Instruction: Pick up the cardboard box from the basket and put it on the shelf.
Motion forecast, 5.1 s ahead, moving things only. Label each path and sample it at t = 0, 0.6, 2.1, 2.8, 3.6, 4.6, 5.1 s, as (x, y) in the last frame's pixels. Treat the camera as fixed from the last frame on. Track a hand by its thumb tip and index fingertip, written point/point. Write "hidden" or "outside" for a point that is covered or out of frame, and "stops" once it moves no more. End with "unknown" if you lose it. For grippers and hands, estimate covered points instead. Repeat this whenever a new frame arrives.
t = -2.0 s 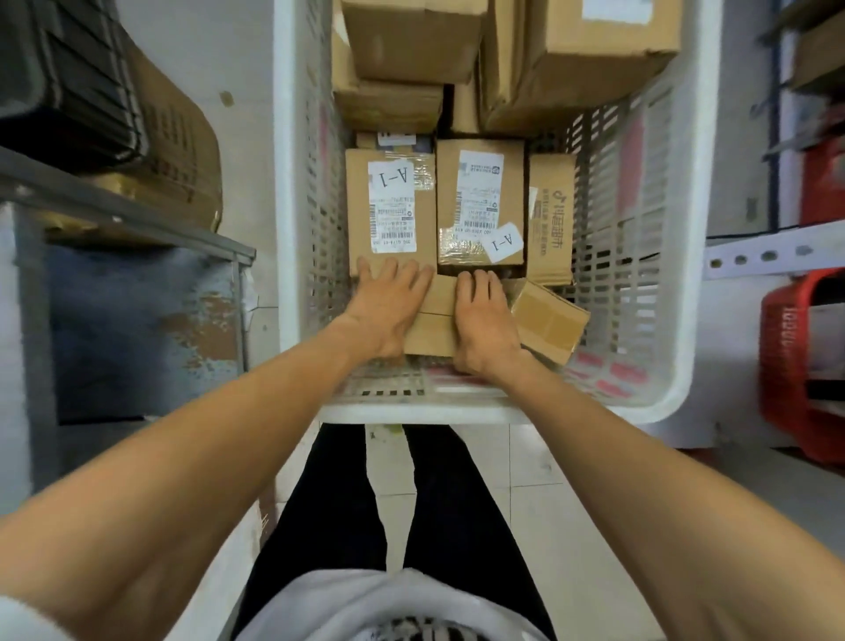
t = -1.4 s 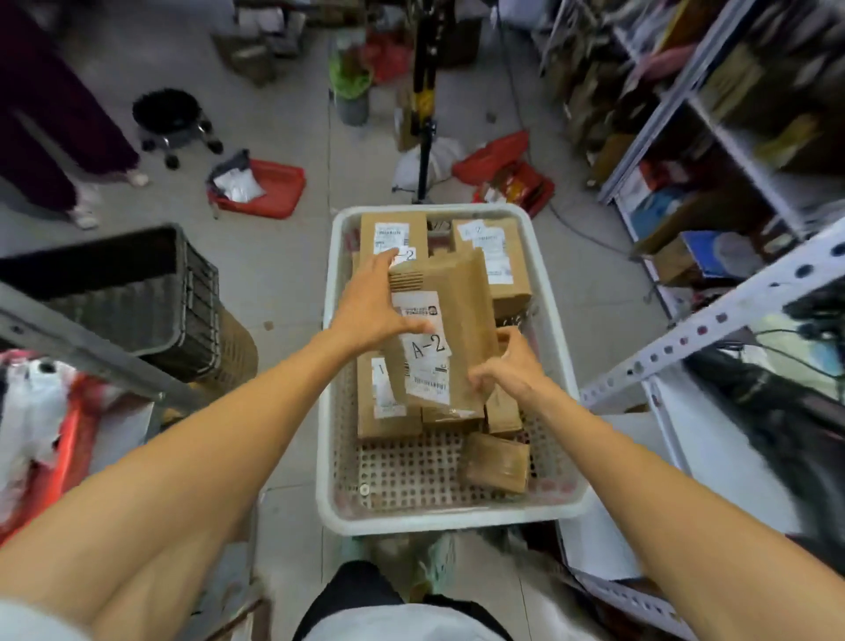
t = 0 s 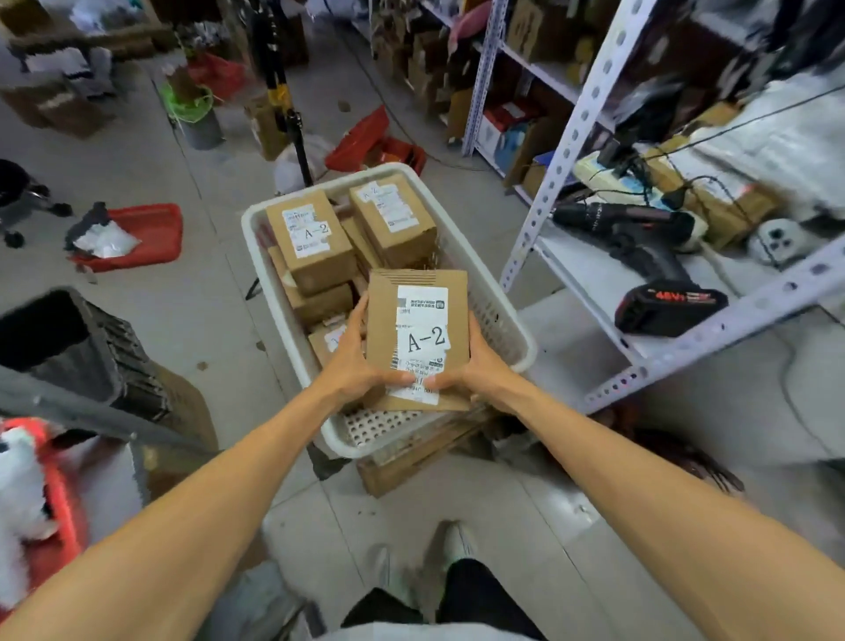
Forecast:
cardboard box labelled A-2: (417, 338) (614, 462) outside outside outside outside outside
left hand: (416, 378)/(371, 296) (647, 564)/(615, 412) unknown
right hand: (417, 391)/(458, 303) (642, 570)/(714, 471) unknown

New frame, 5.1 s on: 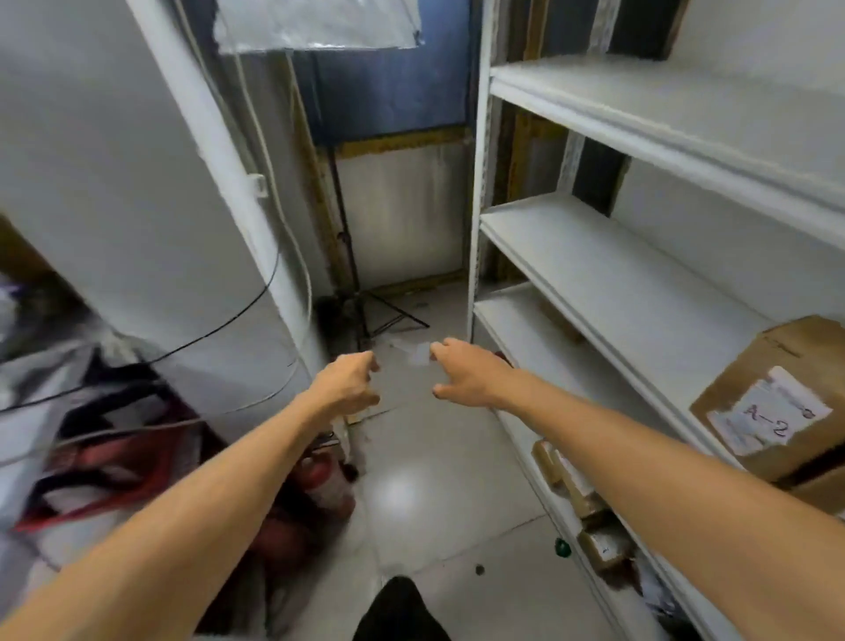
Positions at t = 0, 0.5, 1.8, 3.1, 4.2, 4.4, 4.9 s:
left hand: (373, 394)/(375, 369) outside/(13, 640) outside outside unknown
right hand: (430, 386)/(433, 355) (90, 586)/(91, 537) outside outside unknown

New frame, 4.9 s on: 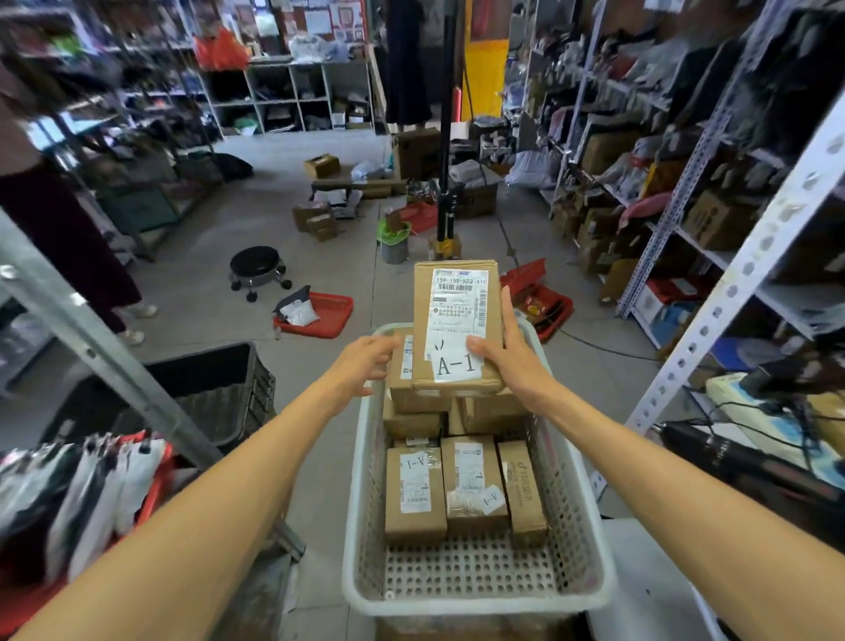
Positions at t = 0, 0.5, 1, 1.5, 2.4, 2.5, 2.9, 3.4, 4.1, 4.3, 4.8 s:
cardboard box labelled A-1: (457, 326) (491, 408) outside hidden hidden hidden hidden hidden hidden hidden hidden
left hand: (401, 336)/(396, 341) (412, 442)/(419, 400) outside/(529, 609) unknown
right hand: (466, 340)/(506, 288) (497, 441)/(565, 368) outside unknown

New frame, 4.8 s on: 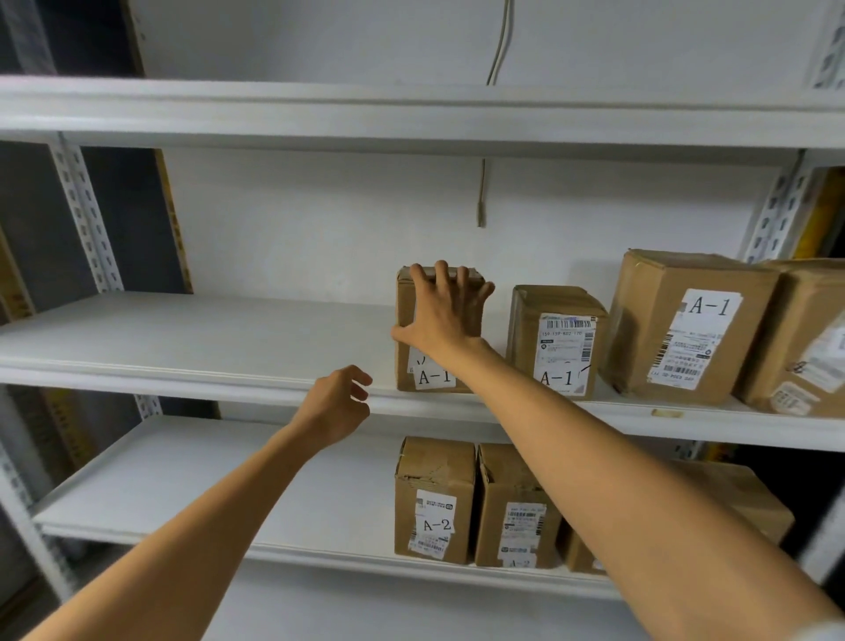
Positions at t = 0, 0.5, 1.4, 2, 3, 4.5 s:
cardboard box labelled A-1: (438, 330) (492, 329) (492, 329) hidden hidden hidden
left hand: (360, 406)/(368, 379) (355, 447)/(366, 425) outside unknown
right hand: (393, 330)/(413, 266) (395, 330)/(424, 271) outside/(44, 629) unknown

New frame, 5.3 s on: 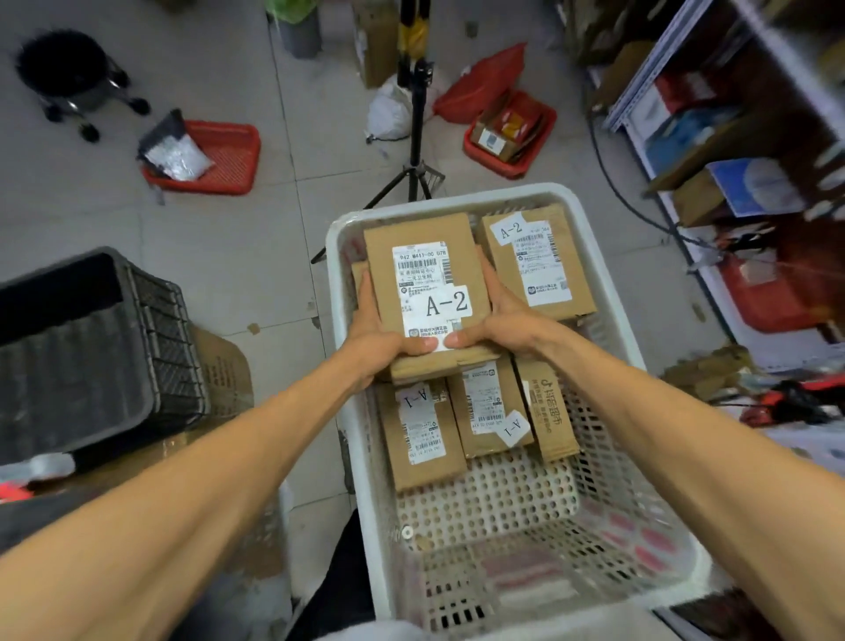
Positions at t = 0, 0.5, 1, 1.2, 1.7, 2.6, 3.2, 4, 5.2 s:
cardboard box labelled A-2: (429, 293) (532, 338) outside hidden hidden hidden hidden hidden hidden
left hand: (440, 354)/(384, 268) (542, 501)/(395, 236) outside/(723, 609) outside unknown
right hand: (452, 349)/(476, 253) (549, 453)/(654, 203) outside unknown

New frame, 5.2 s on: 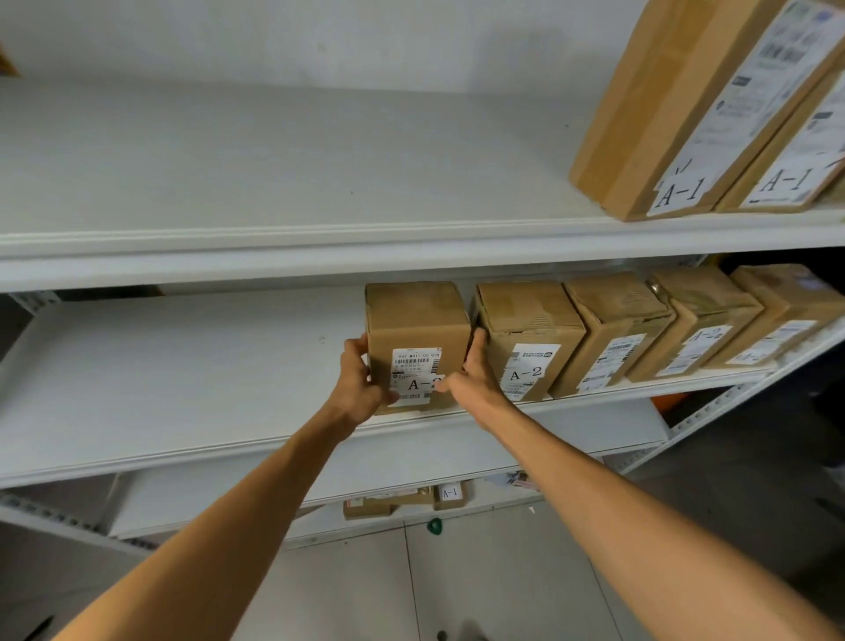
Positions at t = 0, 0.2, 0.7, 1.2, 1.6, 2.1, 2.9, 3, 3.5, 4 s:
left hand: (393, 398)/(377, 346) (398, 406)/(378, 350) (360, 397)/(345, 341) outside unknown
right hand: (443, 390)/(470, 332) (445, 397)/(482, 335) (417, 379)/(394, 337) outside outside unknown

